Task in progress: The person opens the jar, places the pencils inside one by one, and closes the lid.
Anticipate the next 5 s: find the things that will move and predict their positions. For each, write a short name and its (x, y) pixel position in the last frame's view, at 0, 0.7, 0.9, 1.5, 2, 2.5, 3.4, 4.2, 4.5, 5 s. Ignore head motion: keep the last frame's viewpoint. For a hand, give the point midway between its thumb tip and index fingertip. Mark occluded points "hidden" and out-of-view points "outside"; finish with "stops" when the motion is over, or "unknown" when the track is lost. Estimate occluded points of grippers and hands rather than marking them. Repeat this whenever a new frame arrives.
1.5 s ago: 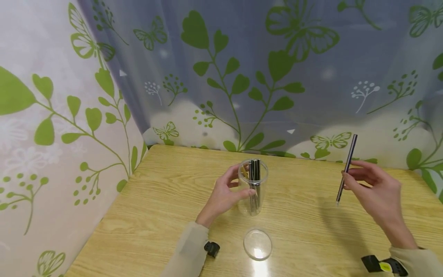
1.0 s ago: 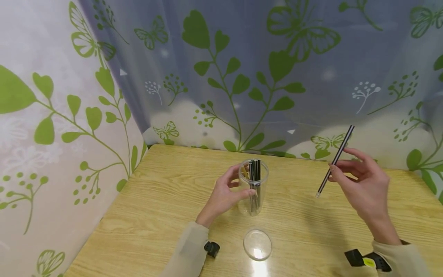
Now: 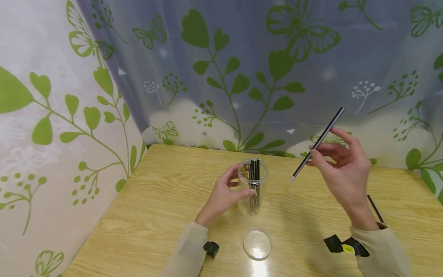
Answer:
dark blue striped pencil: (317, 144) (300, 134) (295, 133) (276, 142) (271, 152) (265, 162) (256, 180) stops
right hand: (316, 142) (299, 133) (293, 134) (275, 142) (269, 153) (264, 162) (264, 165) (289, 174) (301, 180) (328, 189)

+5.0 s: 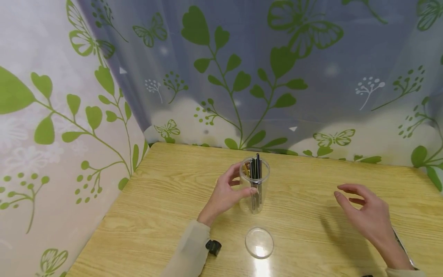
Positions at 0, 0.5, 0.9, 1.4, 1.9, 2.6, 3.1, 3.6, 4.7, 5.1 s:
black pencil with white lettering: (400, 243) (400, 243) (400, 243) (390, 229) (388, 229) (389, 227) (381, 215) (366, 194) hidden (305, 150)
right hand: (331, 188) (357, 196) (370, 198) (375, 205) (374, 209) (375, 207) (367, 193) (360, 179) (327, 150) (312, 143)

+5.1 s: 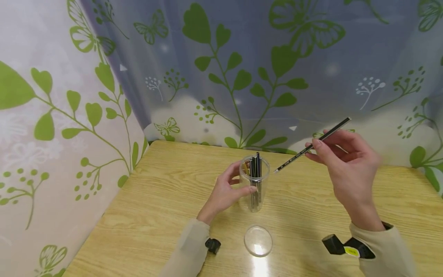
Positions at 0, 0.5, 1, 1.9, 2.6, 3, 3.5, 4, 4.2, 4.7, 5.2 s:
black pencil with white lettering: (312, 145) (294, 141) (281, 147) (266, 166) (263, 178) (261, 180) hidden hidden hidden hidden hidden
right hand: (313, 143) (296, 138) (282, 141) (264, 159) (262, 166) (260, 169) (260, 165) (272, 174) (277, 185) (268, 219) (264, 229)

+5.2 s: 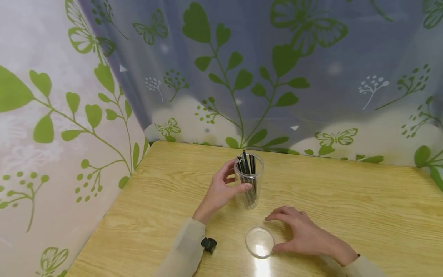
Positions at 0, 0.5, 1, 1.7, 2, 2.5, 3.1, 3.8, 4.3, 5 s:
clear round lid: (260, 242) (260, 242) (267, 234) (291, 204) (300, 186) (300, 176) (305, 173) (301, 160) (267, 157) (249, 162)
right hand: (265, 230) (258, 235) (265, 229) (287, 200) (297, 183) (297, 171) (304, 168) (297, 154) (262, 156) (240, 160)

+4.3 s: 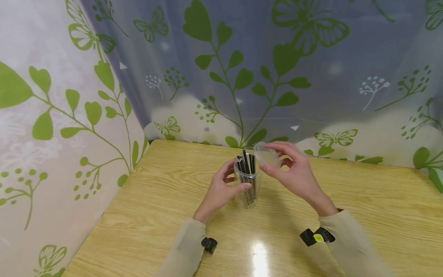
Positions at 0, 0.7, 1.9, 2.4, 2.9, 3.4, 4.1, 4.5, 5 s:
clear round lid: (267, 156) (249, 161) (250, 163) (256, 153) (264, 148) (268, 153) (251, 163) (259, 151) (295, 195)
right hand: (262, 155) (240, 159) (241, 164) (248, 157) (256, 150) (259, 152) (243, 166) (254, 152) (286, 192)

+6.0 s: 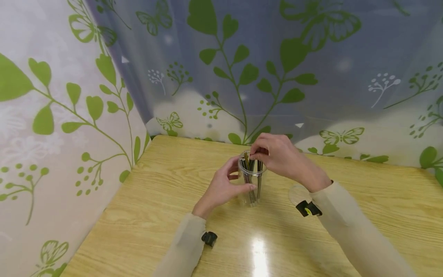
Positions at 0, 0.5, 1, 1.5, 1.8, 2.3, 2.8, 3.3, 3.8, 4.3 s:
clear round lid: (301, 195) (301, 195) (301, 195) (301, 195) (301, 195) (301, 195) (299, 196) (295, 166) (273, 159) (256, 162)
right hand: (250, 157) (251, 151) (248, 157) (252, 165) (251, 164) (288, 179) (285, 195) (285, 167) (266, 162) (250, 166)

